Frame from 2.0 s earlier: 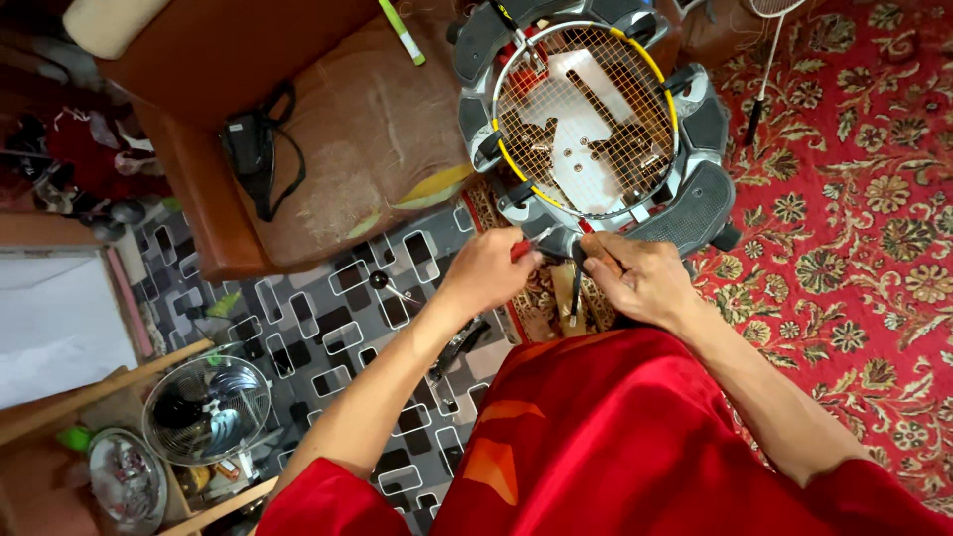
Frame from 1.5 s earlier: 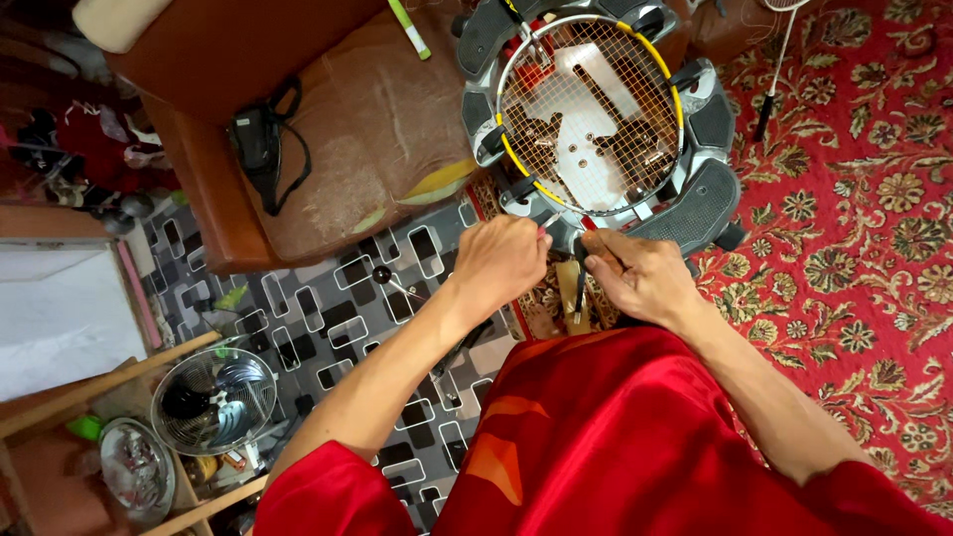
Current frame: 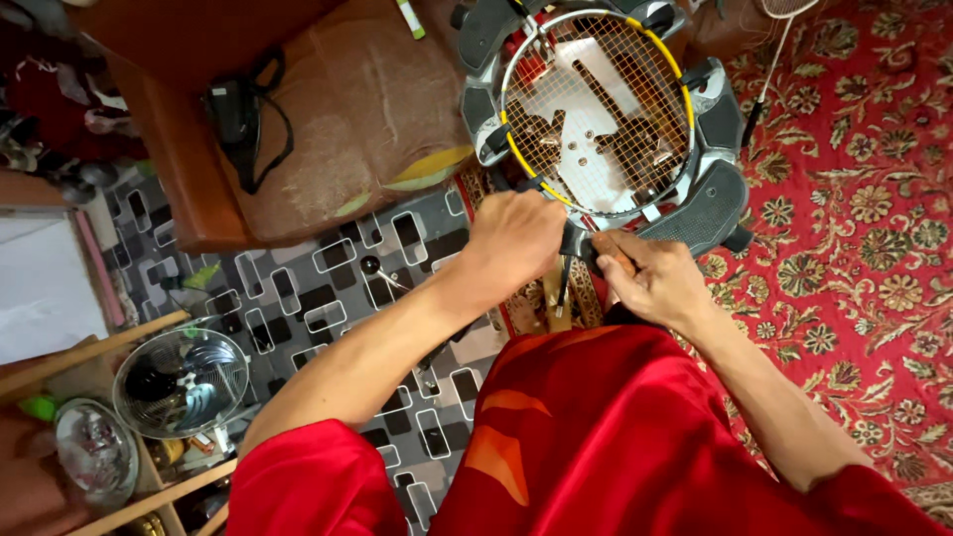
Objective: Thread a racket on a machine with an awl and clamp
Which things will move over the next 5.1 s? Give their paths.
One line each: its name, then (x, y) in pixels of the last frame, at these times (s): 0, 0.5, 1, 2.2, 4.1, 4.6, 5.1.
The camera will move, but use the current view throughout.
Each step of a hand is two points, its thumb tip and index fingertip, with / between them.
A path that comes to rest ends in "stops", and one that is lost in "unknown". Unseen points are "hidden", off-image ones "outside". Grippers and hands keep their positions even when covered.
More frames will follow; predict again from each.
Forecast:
orange-handled awl: (615, 255) (615, 255) (615, 256) (618, 289) hidden hidden hidden
yellow and white badminton racket: (597, 112) (597, 112) (597, 112) (597, 112) (622, 171) (607, 103) (598, 127)
grey stringing machine turntable: (603, 124) (603, 124) (603, 124) (603, 124) (622, 176) (615, 109) (603, 137)
left hand: (542, 245)/(544, 238) (539, 234)/(536, 249) (549, 233)/(536, 245) (516, 272)/(506, 282) (467, 53)/(464, 69) (630, 235)/(616, 203) (576, 277)/(561, 253)
right hand: (604, 264)/(597, 244) (604, 265)/(600, 240) (600, 262)/(597, 235) (598, 292)/(590, 271) (698, 292)/(710, 274) (627, 271)/(649, 224) (628, 305)/(630, 262)

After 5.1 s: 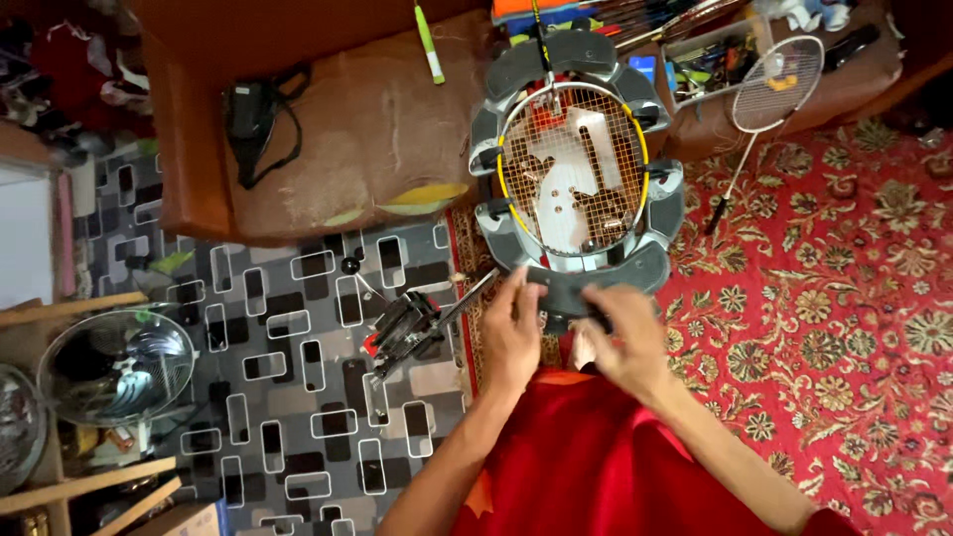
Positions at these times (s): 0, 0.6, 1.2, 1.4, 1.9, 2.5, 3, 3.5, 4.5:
orange-handled awl: hidden (582, 305) hidden hidden hidden (523, 311) (514, 292) (492, 291) (534, 305)
grey stringing machine turntable: (575, 177) (577, 175) (581, 171) (582, 170) (586, 168) (574, 168) (553, 181) (550, 181) (566, 173)
left hand: (535, 289)/(527, 269) (593, 275)/(597, 256) (562, 262)/(560, 251) (552, 260)/(557, 252) (557, 253)/(558, 246) (523, 271)/(518, 264) (525, 261)/(510, 249) (495, 258)/(501, 250) (560, 270)/(550, 252)
right hand: (577, 325)/(583, 287) (590, 311)/(600, 279) (560, 318)/(562, 289) (554, 317)/(556, 292) (552, 316)/(554, 286) (561, 315)/(559, 284) (566, 312)/(571, 285) (584, 306)/(585, 280) (559, 309)/(567, 283)

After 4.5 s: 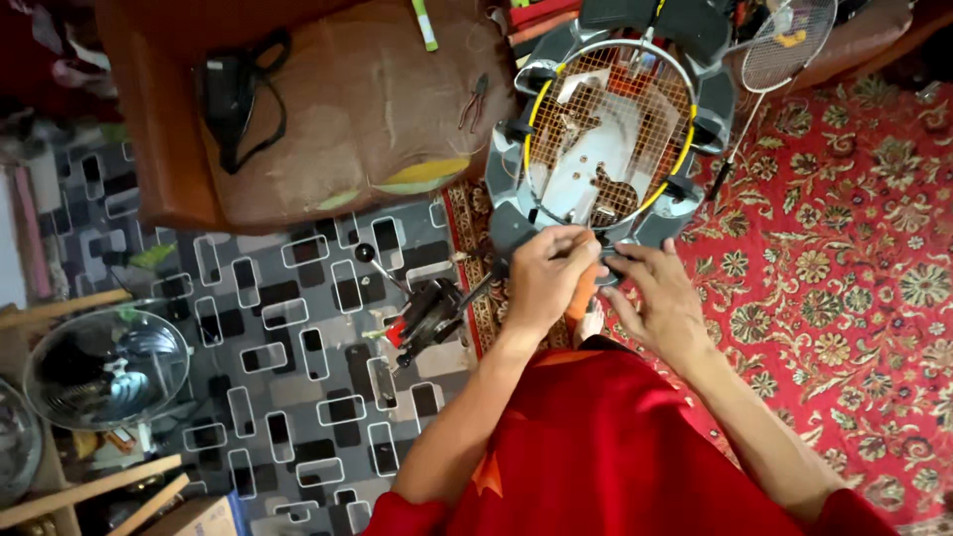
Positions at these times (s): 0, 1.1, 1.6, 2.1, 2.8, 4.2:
orange-handled awl: (584, 287) hidden (555, 277) (559, 273) hidden (507, 315)
left hand: (612, 249)/(597, 230) (865, 450)/(878, 412) (556, 240)/(539, 223) (561, 233)/(545, 221) (558, 244)/(550, 227) (520, 280)/(528, 278)
right hand: (603, 289)/(610, 262) (616, 297)/(623, 266) (559, 231)/(585, 181) (561, 228)/(585, 187) (572, 233)/(614, 189) (574, 239)/(576, 221)

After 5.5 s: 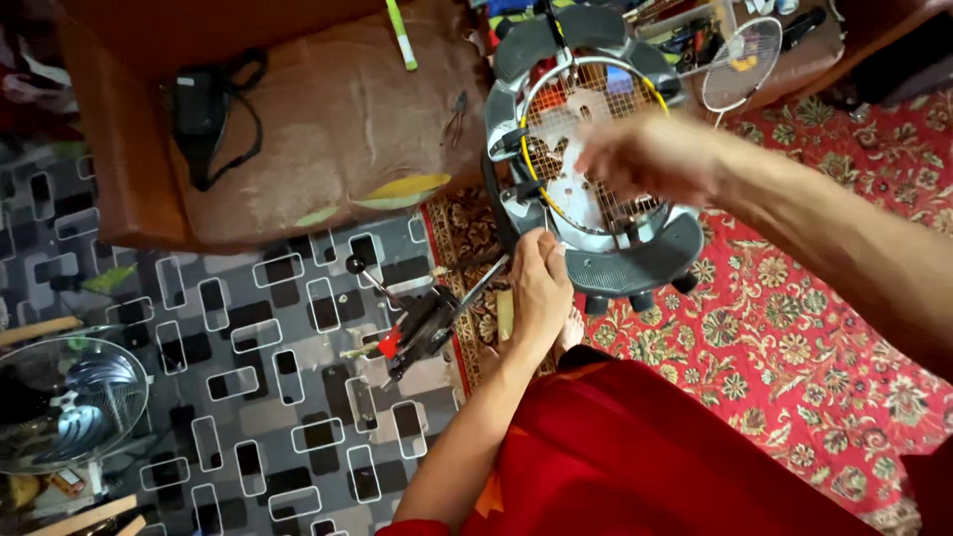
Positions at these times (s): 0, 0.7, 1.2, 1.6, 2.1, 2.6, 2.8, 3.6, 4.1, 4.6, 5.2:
orange-handled awl: hidden hidden hidden (591, 283) (588, 281) (578, 271) (575, 267) (559, 251) (567, 222) (551, 269) (541, 258)
yellow and white badminton racket: (596, 146) (596, 146) (596, 146) (596, 146) (596, 146) (596, 146) (596, 146) (603, 136) (610, 122) (608, 132) (608, 132)
grey stringing machine turntable: (596, 155) (596, 155) (596, 155) (596, 155) (596, 155) (596, 155) (596, 155) (605, 145) (612, 131) (610, 140) (610, 140)
left hand: (556, 252)/(548, 234) (567, 258)/(561, 246) (562, 253)/(560, 237) (591, 249)/(578, 237) (590, 250)/(579, 238) (575, 240)/(565, 229) (573, 236)/(568, 230) (578, 215)/(572, 220) (581, 224)/(563, 201) (546, 226)/(534, 212) (540, 223)/(530, 209)
right hand: (580, 136)/(585, 169) (589, 126)/(609, 151) (757, 147)/(767, 135) (617, 227)/(626, 203) (610, 226)/(621, 206) (605, 230)/(618, 208) (606, 230)/(619, 209) (617, 218)/(627, 199) (603, 224)/(610, 206) (588, 224)/(597, 205) (574, 224)/(586, 207)

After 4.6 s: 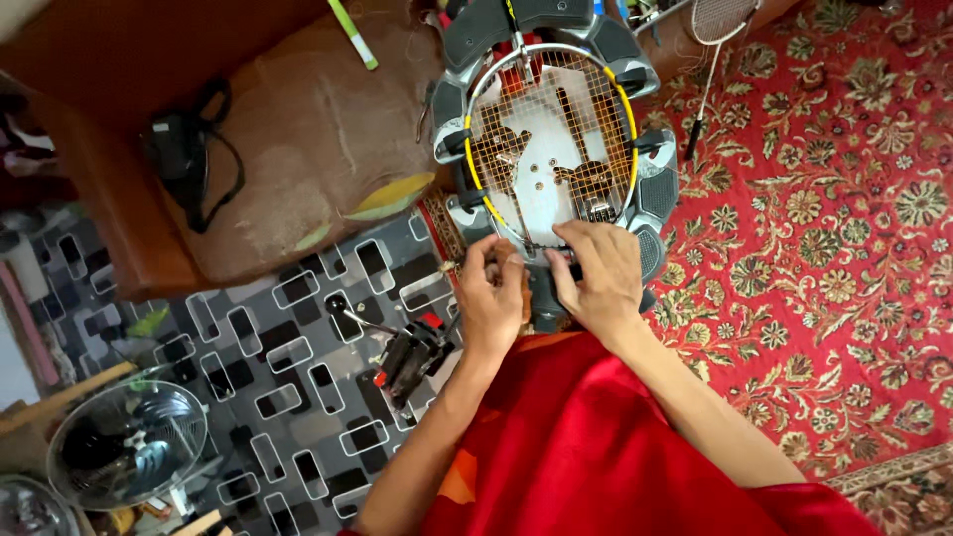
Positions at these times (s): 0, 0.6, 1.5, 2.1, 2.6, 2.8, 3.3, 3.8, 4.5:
right hand: (548, 251)/(555, 228) (534, 253)/(542, 234) (525, 228)/(520, 210) (514, 226)/(510, 213) (510, 225)/(506, 215) (511, 223)/(508, 213) stops

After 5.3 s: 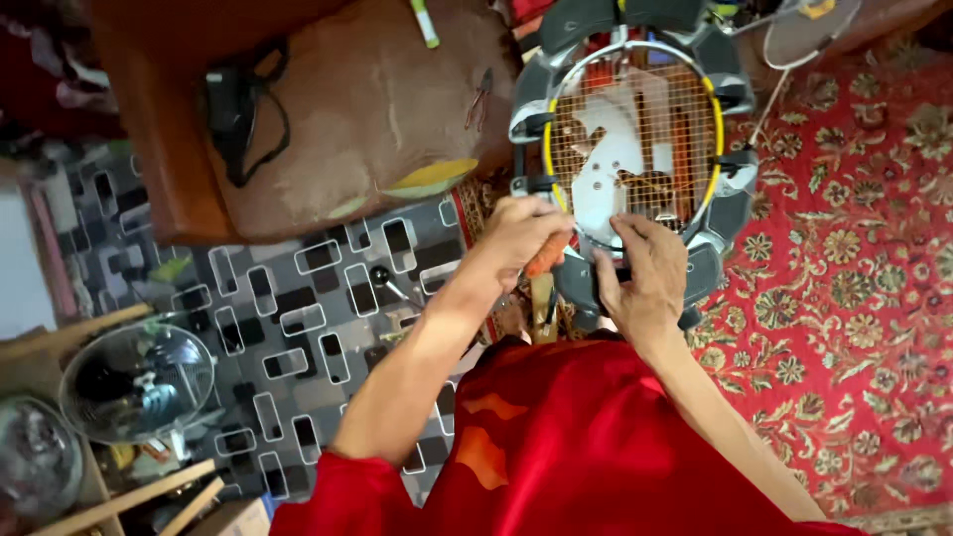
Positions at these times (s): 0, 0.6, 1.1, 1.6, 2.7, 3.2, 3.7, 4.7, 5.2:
orange-handled awl: (548, 253) (569, 274) (586, 292) (588, 308) hidden hidden (609, 318) (636, 326) hidden
loose orange racket string: hidden hidden hidden hidden (488, 426) (501, 263) (555, 261) (651, 256) (561, 385)
left hand: (571, 218)/(566, 219) (577, 223)/(566, 223) (584, 254)/(571, 237) (579, 253)/(568, 235) outside (460, 342)/(461, 318) (619, 271)/(620, 253) (649, 280)/(644, 277) (564, 471)/(555, 457)
right hand: (594, 248)/(613, 220) (598, 242)/(617, 216) (590, 245)/(601, 221) (595, 245)/(594, 224) (601, 285)/(578, 302) (615, 239)/(622, 219) (632, 253)/(651, 228) (652, 271)/(668, 243) (608, 277)/(590, 260)

